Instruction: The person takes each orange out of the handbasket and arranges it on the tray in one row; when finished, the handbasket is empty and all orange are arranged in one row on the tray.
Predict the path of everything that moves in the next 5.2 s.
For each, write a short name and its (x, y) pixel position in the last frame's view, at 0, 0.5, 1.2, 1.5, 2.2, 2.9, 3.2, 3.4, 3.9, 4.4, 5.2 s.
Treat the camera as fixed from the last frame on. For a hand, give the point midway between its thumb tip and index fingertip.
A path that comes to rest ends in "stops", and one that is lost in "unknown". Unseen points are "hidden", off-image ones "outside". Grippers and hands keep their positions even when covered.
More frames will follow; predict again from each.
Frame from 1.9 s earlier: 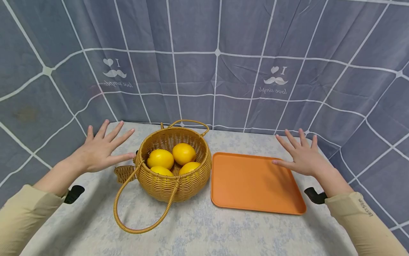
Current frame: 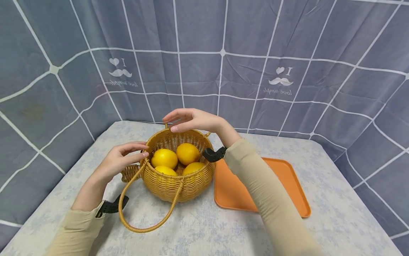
right hand: (165, 125) (156, 139) (158, 150) (157, 152) (161, 159) (167, 162) stops

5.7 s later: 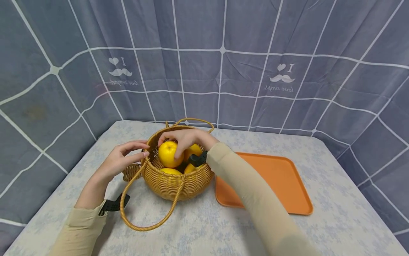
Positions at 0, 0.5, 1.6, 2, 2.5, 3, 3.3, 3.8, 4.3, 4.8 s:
yellow orange: (170, 154) (177, 141) (232, 153) (233, 166) (229, 170) stops
right hand: (165, 153) (172, 138) (229, 150) (230, 162) (226, 165) (225, 165) (224, 167) stops

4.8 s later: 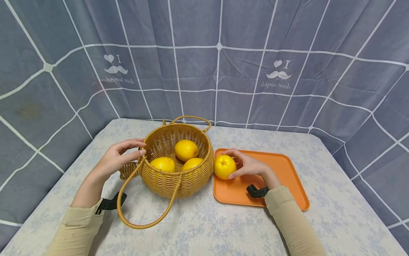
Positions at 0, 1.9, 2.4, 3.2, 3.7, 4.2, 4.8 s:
right hand: (223, 166) (224, 158) (223, 163) (223, 163) (224, 162) (231, 151) (207, 122)

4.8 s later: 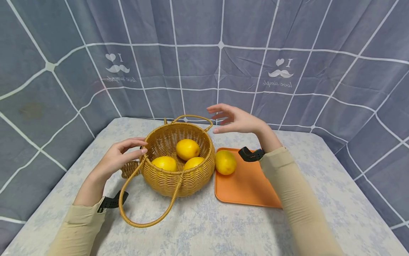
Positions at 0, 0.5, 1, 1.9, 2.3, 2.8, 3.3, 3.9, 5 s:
yellow orange: (188, 149) (188, 149) (188, 149) (181, 154) (181, 155) stops
right hand: (208, 120) (171, 123) (166, 139) (174, 154) (176, 155) (177, 154) (176, 154) stops

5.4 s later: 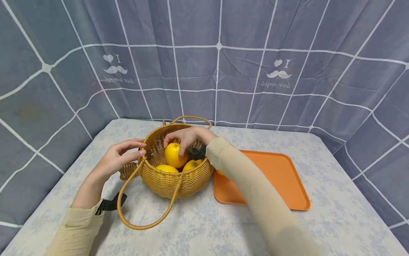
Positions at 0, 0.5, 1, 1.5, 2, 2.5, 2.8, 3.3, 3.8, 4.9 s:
yellow orange: (176, 155) (174, 141) (200, 133) (230, 141) (246, 155) (250, 169) (249, 170) (247, 167) stops
right hand: (170, 153) (171, 136) (199, 128) (230, 136) (247, 152) (250, 163) (248, 164) (248, 160) (247, 161) (246, 163)

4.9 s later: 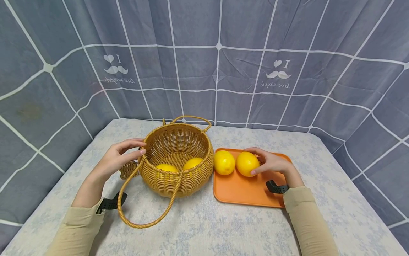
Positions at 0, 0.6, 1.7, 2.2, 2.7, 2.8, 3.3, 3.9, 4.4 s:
right hand: (245, 162) (244, 164) (243, 163) (243, 162) (243, 162) (243, 162) (244, 161) (246, 155) (242, 147)

